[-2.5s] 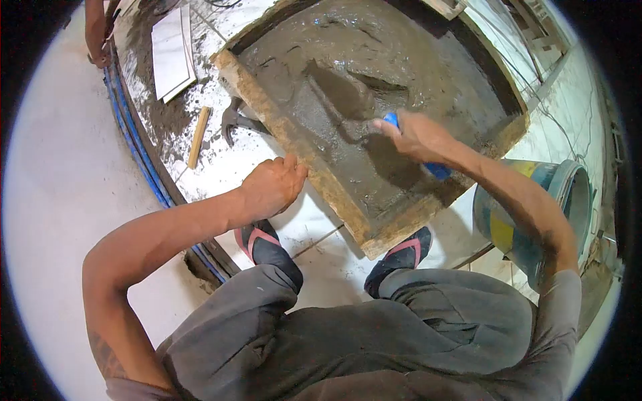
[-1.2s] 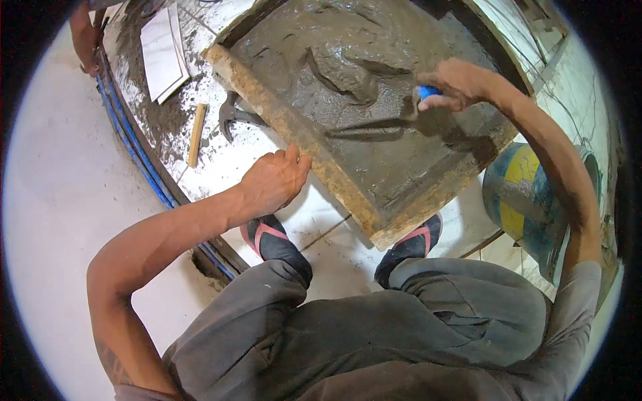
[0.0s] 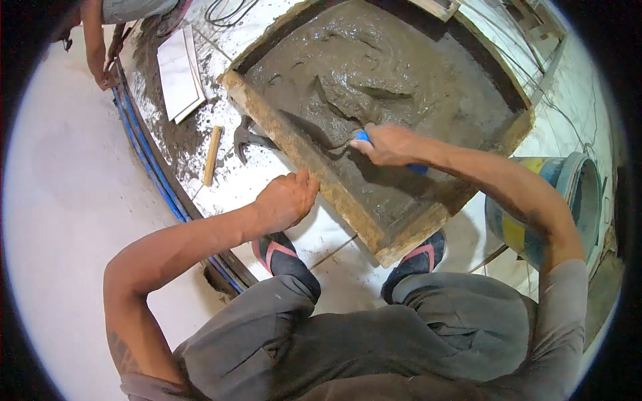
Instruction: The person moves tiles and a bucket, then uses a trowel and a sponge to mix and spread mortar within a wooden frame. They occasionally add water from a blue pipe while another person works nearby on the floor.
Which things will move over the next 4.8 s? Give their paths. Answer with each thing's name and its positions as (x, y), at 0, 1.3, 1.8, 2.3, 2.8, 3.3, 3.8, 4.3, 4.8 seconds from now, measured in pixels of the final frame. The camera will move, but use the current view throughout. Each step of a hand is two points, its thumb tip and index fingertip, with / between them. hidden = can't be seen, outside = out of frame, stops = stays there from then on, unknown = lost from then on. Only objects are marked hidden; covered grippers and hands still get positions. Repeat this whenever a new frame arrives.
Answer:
trowel with blue handle: (355, 138) (360, 95) (305, 96) (334, 90) (323, 78) (327, 94) (459, 86) (451, 100) (444, 70)
right hand: (353, 145)/(372, 140) (370, 116)/(382, 113) (316, 109)/(329, 100) (339, 107)/(359, 101) (331, 92)/(343, 83) (335, 111)/(350, 100) (470, 115)/(481, 113) (454, 127)/(462, 117) (456, 100)/(462, 89)

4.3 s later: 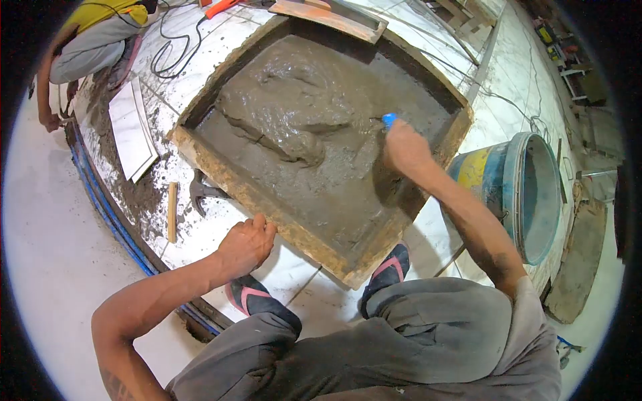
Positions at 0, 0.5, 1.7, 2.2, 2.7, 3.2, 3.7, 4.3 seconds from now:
trowel with blue handle: (387, 119) (376, 93) (331, 61) (347, 60) (323, 79) (388, 89) (373, 101) (352, 139)
right hand: (393, 144)/(400, 133) (392, 119)/(396, 107) (347, 80)/(344, 69) (372, 84)/(363, 65) (350, 97)/(337, 81) (396, 113)/(400, 104) (388, 130)/(393, 116) (353, 168)/(367, 163)

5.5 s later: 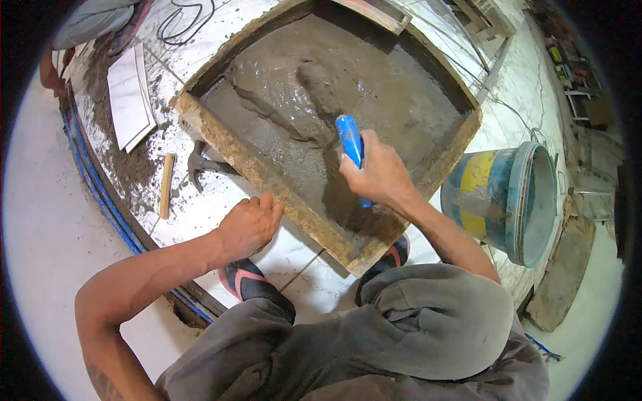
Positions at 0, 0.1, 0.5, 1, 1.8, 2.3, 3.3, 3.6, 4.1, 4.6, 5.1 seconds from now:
trowel with blue handle: (343, 121) (352, 107) (390, 119) (363, 79) (376, 68) (363, 82) (241, 99) (236, 115) (216, 117) stops
left hand: (265, 230)/(268, 212) (264, 230)/(267, 211) (266, 224)/(265, 216) (267, 223)/(265, 216) (265, 222)/(265, 215) (272, 226)/(272, 214) (248, 105)/(262, 135) (263, 117)/(263, 140) (218, 122)/(223, 138) (210, 123)/(219, 112) (220, 129)/(217, 128)
right hand: (347, 157)/(366, 147) (357, 146)/(377, 135) (386, 140)/(395, 144) (377, 124)/(389, 105) (373, 108)/(392, 102) (369, 120)/(383, 112) (262, 140)/(271, 118) (263, 171)/(264, 141) (281, 236)/(266, 222) (291, 247)/(286, 235) (278, 241)/(278, 231)

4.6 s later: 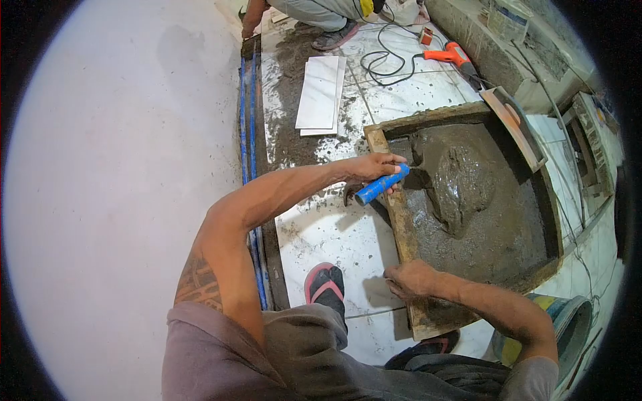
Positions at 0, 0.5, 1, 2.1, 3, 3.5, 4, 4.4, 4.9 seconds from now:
left hand: (400, 168)/(403, 163) (404, 177)/(397, 174) (388, 168)/(386, 151) (382, 177)/(387, 144) (394, 239)/(392, 229) stops
right hand: (393, 287)/(394, 277) (389, 277)/(391, 271) (387, 272)/(386, 266) stops

